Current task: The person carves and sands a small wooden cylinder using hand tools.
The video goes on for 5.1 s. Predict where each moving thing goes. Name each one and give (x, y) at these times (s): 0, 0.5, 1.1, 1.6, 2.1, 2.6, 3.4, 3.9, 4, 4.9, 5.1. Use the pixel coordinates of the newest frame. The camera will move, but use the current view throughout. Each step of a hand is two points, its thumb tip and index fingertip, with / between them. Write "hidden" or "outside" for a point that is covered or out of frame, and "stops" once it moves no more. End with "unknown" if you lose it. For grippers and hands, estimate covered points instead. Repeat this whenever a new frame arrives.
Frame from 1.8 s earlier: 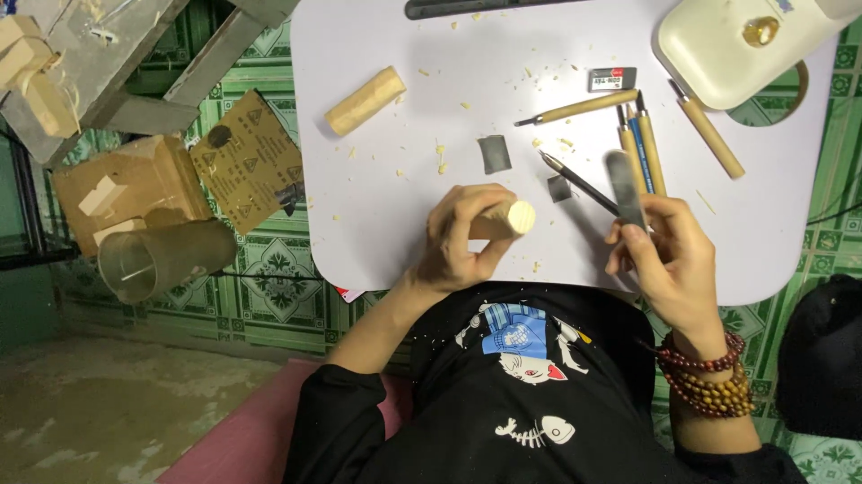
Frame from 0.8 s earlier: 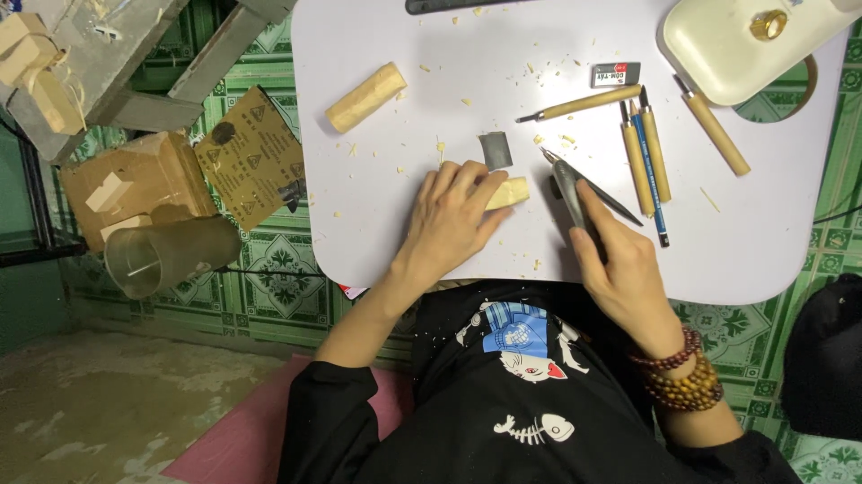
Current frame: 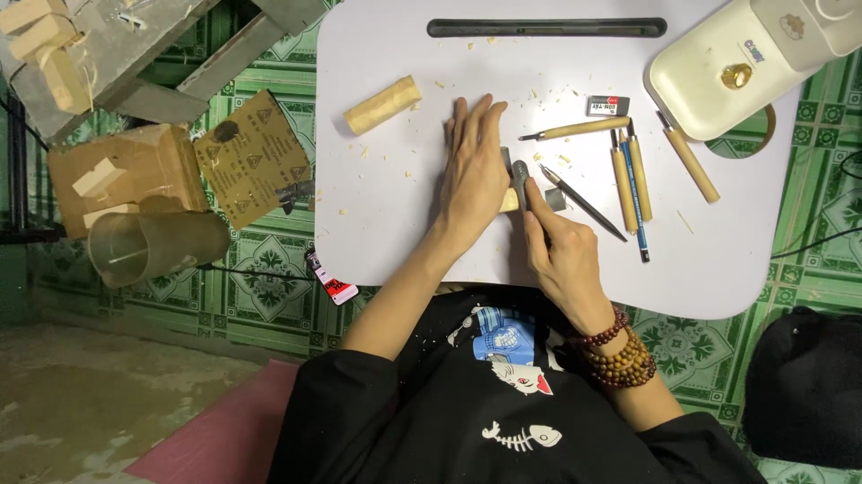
pale wooden cylinder: (504, 200) (508, 203) (509, 198) (506, 203) (501, 199) (514, 193) (522, 195) stops
long gray sanding file: (523, 196) (517, 188) (513, 172) (552, 170) (602, 155) stops
black-handled carving knife: (583, 203) (583, 203) (583, 203) (579, 195) (575, 188) (582, 214) (565, 212) stops
left hand: (491, 152)/(500, 106) (488, 150)/(501, 105) (482, 151)/(491, 91) (491, 135)/(490, 93) (512, 211)/(500, 182) (537, 202)/(526, 160) (550, 204)/(530, 175) (551, 202)/(534, 183) (553, 202)/(534, 181) (552, 199)/(533, 188) (552, 198)/(529, 192)
right hand: (531, 217)/(526, 183) (521, 220)/(525, 182) (528, 213)/(525, 172) (563, 196)/(571, 155) (575, 198)/(579, 183) (572, 210)/(563, 196) (557, 211)/(553, 204) stops

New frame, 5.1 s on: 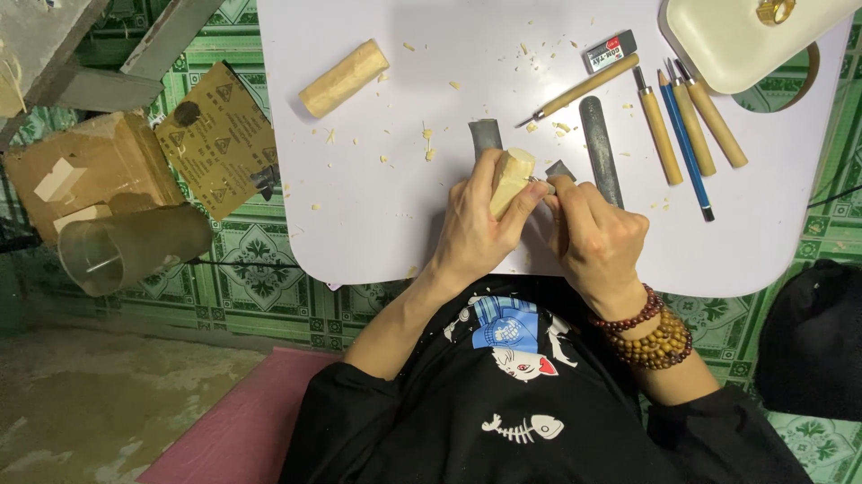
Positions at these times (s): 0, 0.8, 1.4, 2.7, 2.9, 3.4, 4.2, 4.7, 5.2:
left hand: (543, 185)/(517, 176) (547, 196)/(531, 159) (545, 194)/(532, 156) (543, 182)/(525, 167) (544, 180)/(525, 166) (544, 180)/(525, 169) (551, 183)/(535, 168) (558, 196)/(539, 160) (557, 189)/(541, 158)
right hand: (550, 192)/(550, 180) (556, 195)/(553, 186) (557, 196)/(558, 188) (541, 191)/(555, 179) (542, 192)/(554, 181) (548, 190)/(553, 180) (556, 189)/(556, 180) (562, 198)/(565, 196) (558, 203)/(561, 192)

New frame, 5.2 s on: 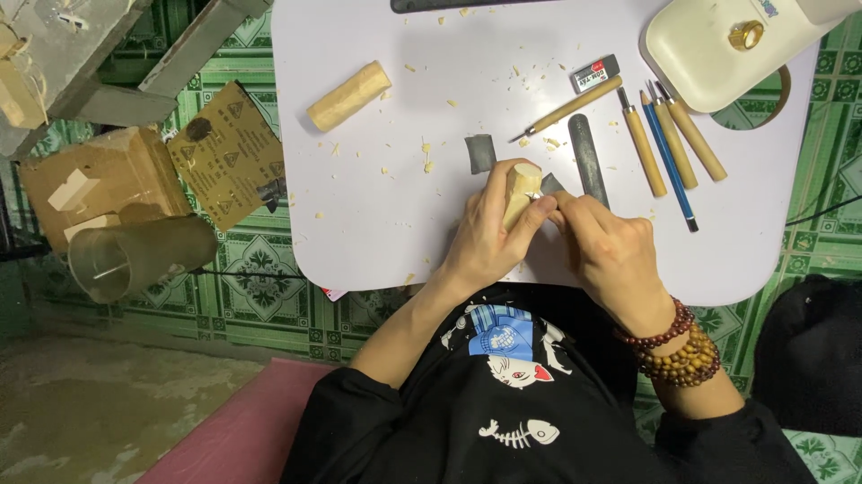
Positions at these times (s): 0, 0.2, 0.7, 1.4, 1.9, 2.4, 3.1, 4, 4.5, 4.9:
pale wooden cylinder: (520, 194) (519, 189) (521, 191) (515, 189) (508, 209) (512, 234) (513, 210) (510, 199) (515, 189) (512, 159)
black-handled carving knife: (554, 206) (555, 203) (554, 204) (550, 197) (563, 226) (560, 251) (566, 226) (555, 212) (550, 201) (548, 168)
left hand: (548, 198)/(533, 170) (548, 196)/(531, 164) (554, 202)/(531, 171) (549, 195)/(525, 172) (530, 302)/(530, 180) (453, 295)/(545, 210) (510, 276)/(550, 173) (548, 249)/(535, 162) (543, 207)/(530, 161) (542, 171)/(529, 135)
right hand: (550, 212)/(553, 202) (548, 212)/(546, 196) (560, 212)/(553, 188) (555, 207)/(549, 186) (564, 227)/(553, 209) (570, 251)/(558, 232) (568, 236)/(566, 217) (561, 218)/(555, 209) (557, 207)/(553, 198) (553, 175)/(551, 165)

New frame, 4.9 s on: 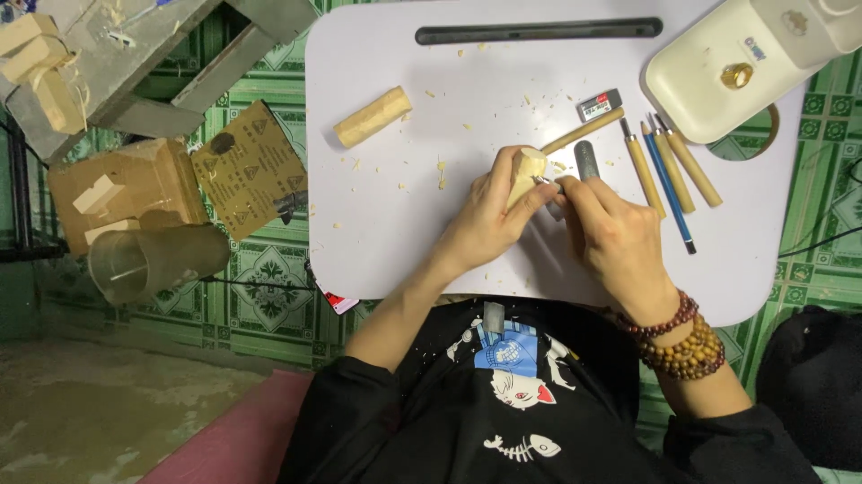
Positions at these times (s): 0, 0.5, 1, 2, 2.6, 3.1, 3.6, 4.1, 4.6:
pale wooden cylinder: (524, 179) (514, 141) stops
black-handled carving knife: (556, 190) (540, 134) (543, 141) (542, 135) (543, 133) (545, 132) (546, 136) stops
left hand: (552, 191)/(540, 159) (539, 137)/(528, 123) (537, 136)/(527, 113) (537, 132)/(521, 133) (541, 130)/(525, 125) (540, 129)/(524, 130) (544, 137)/(525, 120) (543, 140)/(531, 127) (544, 142)/(529, 131)
right hand: (561, 195)/(560, 187) (553, 143)/(549, 144) (547, 149)/(546, 146) (544, 140)/(554, 138) (543, 141)/(549, 137) (546, 141)/(550, 139) (552, 145)/(551, 136) (553, 149)/(553, 145) (552, 150)/(552, 146)

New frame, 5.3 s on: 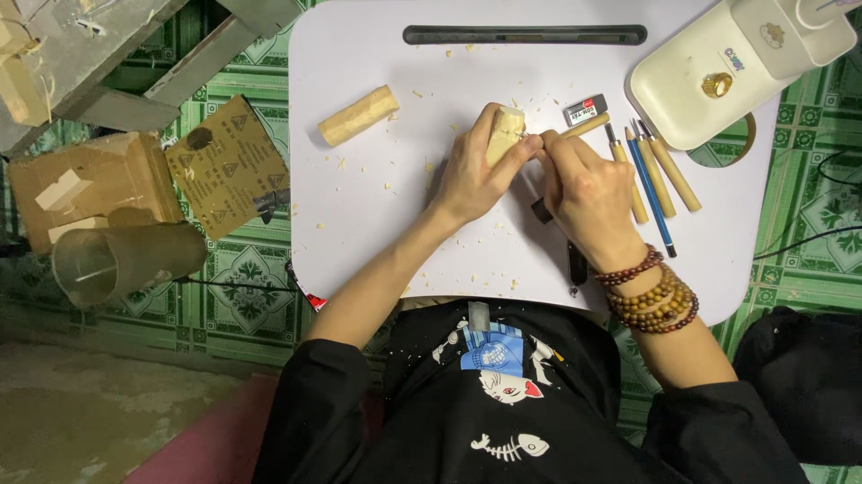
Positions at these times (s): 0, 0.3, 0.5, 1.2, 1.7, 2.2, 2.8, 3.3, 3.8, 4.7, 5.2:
black-handled carving knife: (536, 142) (536, 137) (536, 142) (534, 147) (536, 136) (536, 143) (534, 141) (544, 124) (547, 137) (530, 140) (530, 136)
left hand: (535, 141)/(516, 137) (533, 136)/(513, 140) (536, 142)/(514, 135) (534, 147)/(512, 144) (535, 135)/(513, 142) (537, 141)/(513, 135) (538, 137)/(509, 143) (541, 139)/(521, 144) (524, 132)/(527, 113) (531, 135)/(515, 132) (530, 133)/(512, 135)
right hand: (540, 149)/(539, 142) (538, 145)/(537, 140) (540, 151)/(539, 146) (542, 152)/(537, 148) (540, 145)/(535, 142) (538, 149)/(538, 145) (540, 149)/(537, 144) (550, 134)/(545, 138) (549, 142)/(546, 136) (533, 147)/(530, 144) (533, 143)/(528, 141)

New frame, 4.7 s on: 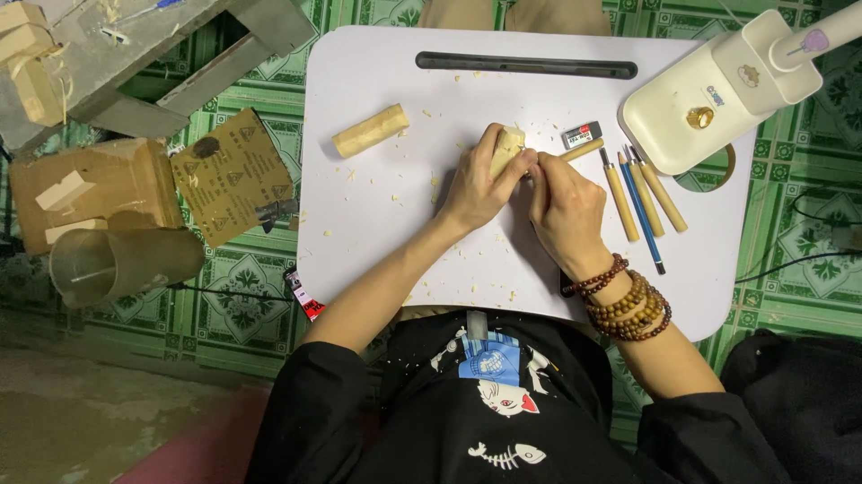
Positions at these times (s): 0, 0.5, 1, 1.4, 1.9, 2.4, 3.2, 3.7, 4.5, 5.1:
left hand: (535, 154)/(519, 151) (533, 152)/(516, 153) (537, 159)/(518, 152) (534, 155)/(515, 155) (536, 155)/(513, 156) (537, 156)/(515, 150) (536, 149)/(515, 155) (535, 157)/(520, 144) (536, 157)/(522, 137) (536, 153)/(525, 134)

